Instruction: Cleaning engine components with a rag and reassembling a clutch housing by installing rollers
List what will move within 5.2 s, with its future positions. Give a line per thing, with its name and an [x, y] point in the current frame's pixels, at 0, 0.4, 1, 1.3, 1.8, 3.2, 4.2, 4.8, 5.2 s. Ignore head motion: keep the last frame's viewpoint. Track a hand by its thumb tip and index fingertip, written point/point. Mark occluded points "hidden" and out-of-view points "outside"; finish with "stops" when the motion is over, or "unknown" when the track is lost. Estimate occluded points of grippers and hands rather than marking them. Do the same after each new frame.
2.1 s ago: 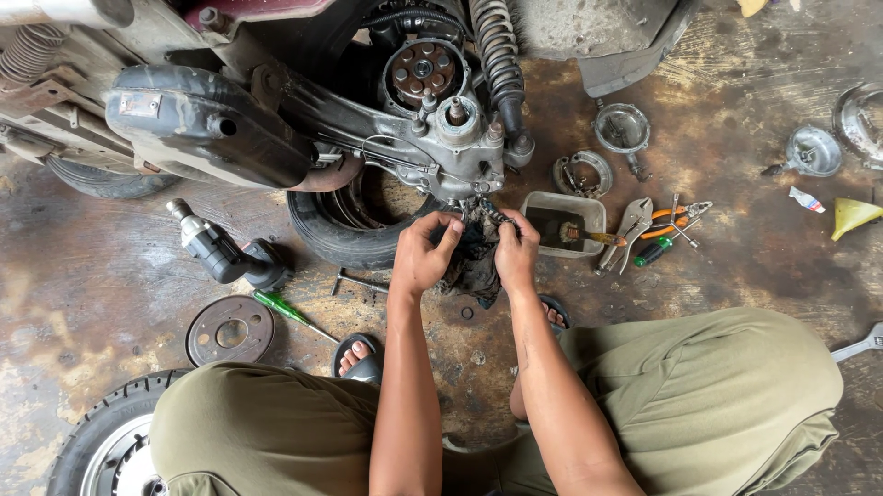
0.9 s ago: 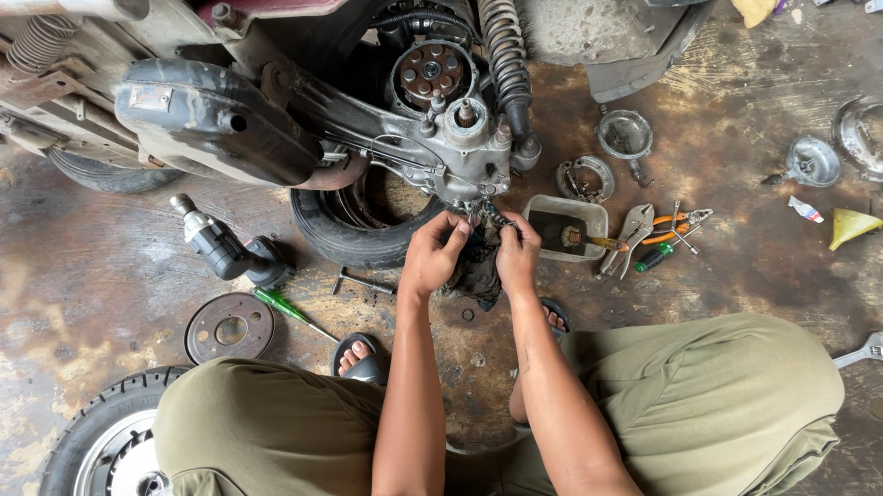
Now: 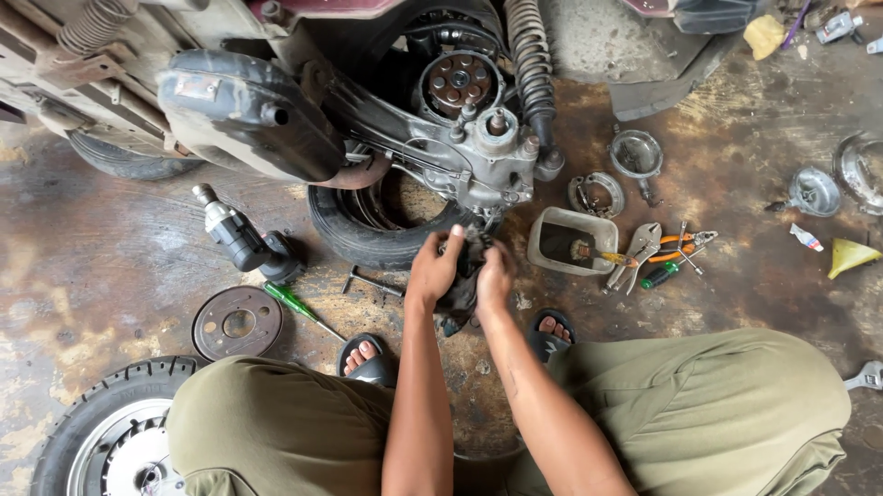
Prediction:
dirty grey and blue rag: [464, 278] [421, 274] [410, 229] [411, 231] [397, 178] [389, 154] [422, 143] [416, 139] [391, 110]
left hand: [460, 228]/[453, 237] [398, 223]/[410, 237] [411, 226]/[402, 217] [377, 212]/[401, 220] [368, 163]/[368, 168] [385, 152]/[375, 143] [407, 159]/[412, 145] [403, 147]/[403, 133] [391, 121]/[374, 111]
right hand: [486, 253]/[477, 242] [425, 247]/[411, 226] [422, 248]/[418, 230] [412, 272]/[405, 227] [448, 257]/[427, 230] [527, 72]/[510, 50] [460, 127]/[444, 122] [450, 132]/[444, 120] [405, 93]/[439, 107]

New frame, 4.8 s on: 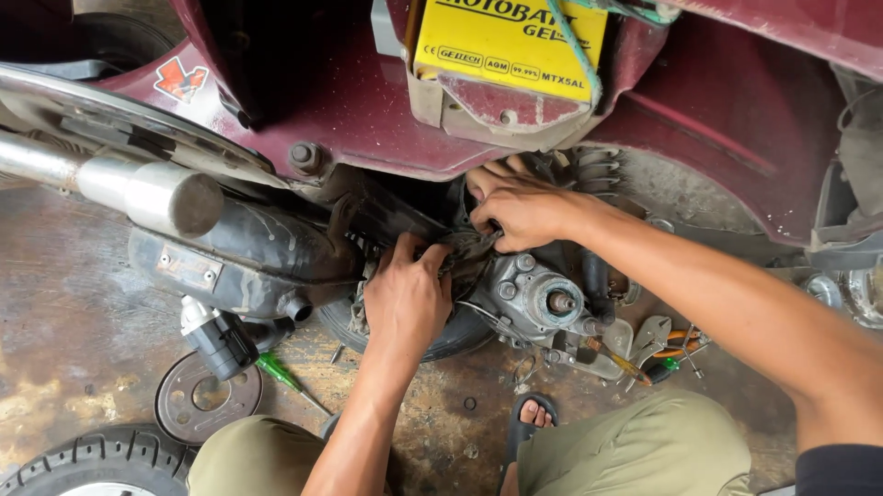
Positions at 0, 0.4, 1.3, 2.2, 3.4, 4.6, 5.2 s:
dirty grey and blue rag: [459, 256] [436, 221] [437, 209] [450, 223] [448, 213] [452, 222] [431, 201]
left hand: [446, 273]/[447, 254] [440, 256]/[421, 240] [422, 242]/[414, 213] [447, 249]/[447, 233] [458, 242]/[440, 234] [460, 237]/[446, 223] [444, 244]/[429, 199]
right hand: [497, 246]/[493, 231] [452, 193]/[485, 203] [542, 214]/[509, 215] [498, 216]/[477, 200] [470, 207]/[463, 189] [480, 214]/[467, 197] [515, 175]/[516, 171]

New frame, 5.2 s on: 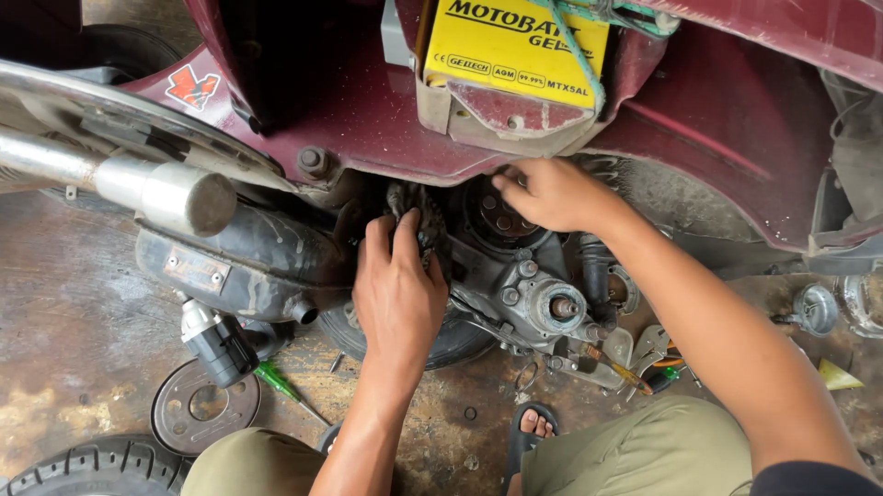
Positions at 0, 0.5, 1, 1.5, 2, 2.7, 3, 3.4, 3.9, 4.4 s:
dirty grey and blue rag: [415, 220] [449, 227] [569, 229] [634, 309] [600, 256] [612, 233] [620, 236] [602, 260] [590, 244] [591, 228]
left hand: [429, 263]/[413, 218] [434, 243]/[447, 224] [584, 244]/[578, 207] [545, 274]/[532, 268] [524, 317]/[525, 309] [487, 288]/[499, 274] [505, 268]/[505, 259] [482, 265]/[475, 262] [491, 273]/[490, 267] [480, 262]/[491, 246]
right hand: [499, 193]/[500, 189] [598, 201]/[577, 183] [611, 296]/[554, 191] [691, 277]/[647, 241] [613, 256]/[607, 225] [567, 276]/[554, 269] [568, 273]/[559, 262] [553, 270]/[542, 254] [549, 283]/[541, 279] [543, 270]/[539, 268]

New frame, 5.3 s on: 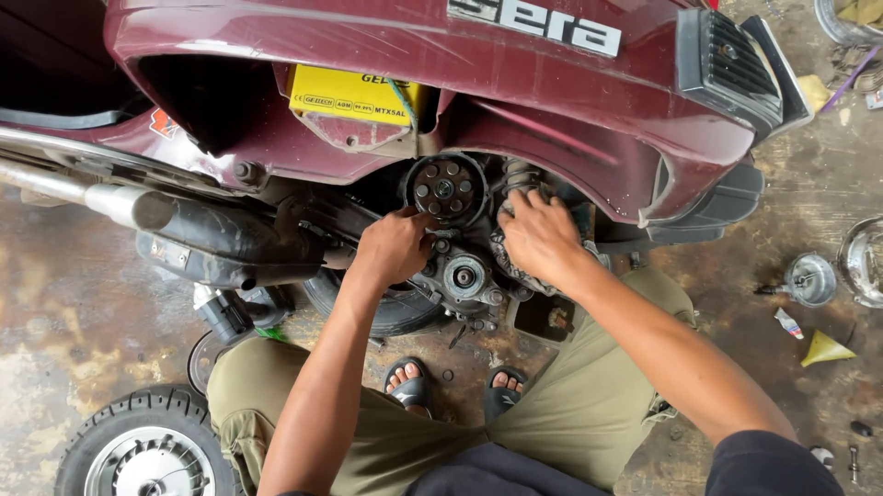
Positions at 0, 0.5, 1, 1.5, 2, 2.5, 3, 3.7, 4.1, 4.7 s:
dirty grey and blue rag: [535, 248] [537, 212] [544, 211] [547, 221] [520, 250] [509, 262] [507, 266] [511, 263] stops
left hand: [427, 240]/[430, 229] [396, 234]/[396, 225] [388, 226]/[392, 220] [394, 228]/[396, 224] [407, 236]/[411, 232] [427, 243]/[431, 239] [432, 249]/[434, 251] [429, 247]/[443, 243] [432, 247]/[437, 244] [438, 242]/[447, 241]
right hand: [512, 236]/[507, 218] [487, 241]/[485, 238] [505, 229]/[502, 222] [510, 231]/[504, 219] [505, 240]/[497, 232] [495, 245]/[487, 237] [497, 248]/[492, 241] [502, 245]/[500, 240] stops

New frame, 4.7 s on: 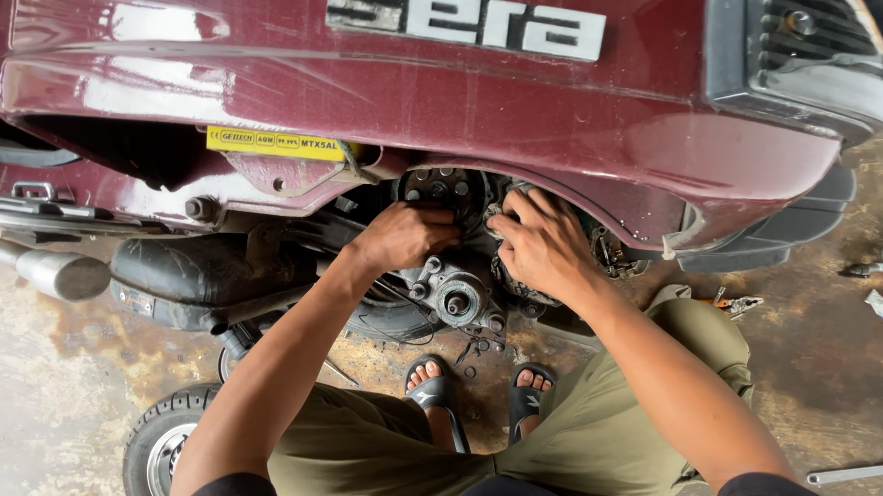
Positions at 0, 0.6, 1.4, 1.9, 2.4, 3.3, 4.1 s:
dirty grey and blue rag: [528, 258] [525, 257] [527, 255] [532, 252] [533, 256] [525, 273] [518, 282]
left hand: [440, 244]/[450, 240] [438, 244]/[451, 236] [441, 250]/[457, 245] [441, 239]/[453, 243] [453, 240]/[448, 238] [372, 331]/[371, 333] [349, 334]/[360, 321]
right hand: [515, 237]/[508, 232] [511, 242]/[499, 232] [510, 239]/[502, 233] [506, 238]/[501, 231] [507, 239]/[498, 230] [512, 245]/[499, 239] [503, 245]/[488, 235]

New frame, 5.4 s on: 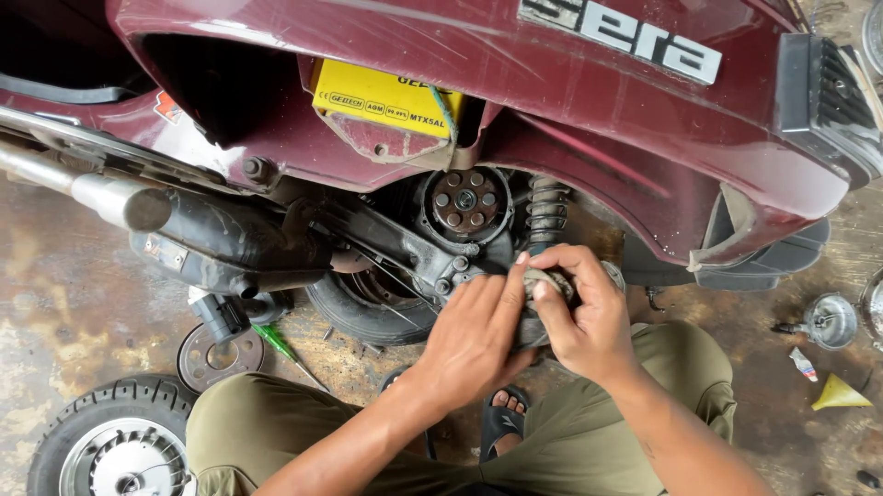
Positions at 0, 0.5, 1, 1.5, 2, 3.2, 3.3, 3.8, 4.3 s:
dirty grey and blue rag: [542, 300] [410, 288] [277, 312] [369, 319] [385, 328] hidden hidden hidden hidden
left hand: [540, 344]/[522, 255] [384, 296]/[364, 243] [259, 344]/[226, 286] [368, 336]/[361, 295] [404, 253]/[410, 248] [442, 198]/[447, 196] [443, 198]/[448, 195] [447, 195]/[448, 192] [452, 189]/[451, 186]
right hand: [542, 286]/[532, 263] [547, 206]/[538, 196] [548, 205]/[542, 198] [514, 218]/[501, 210] [540, 200]/[533, 190] [533, 187]/[537, 187] [543, 183]/[543, 184] [538, 183]/[536, 177] [536, 184]/[534, 179]

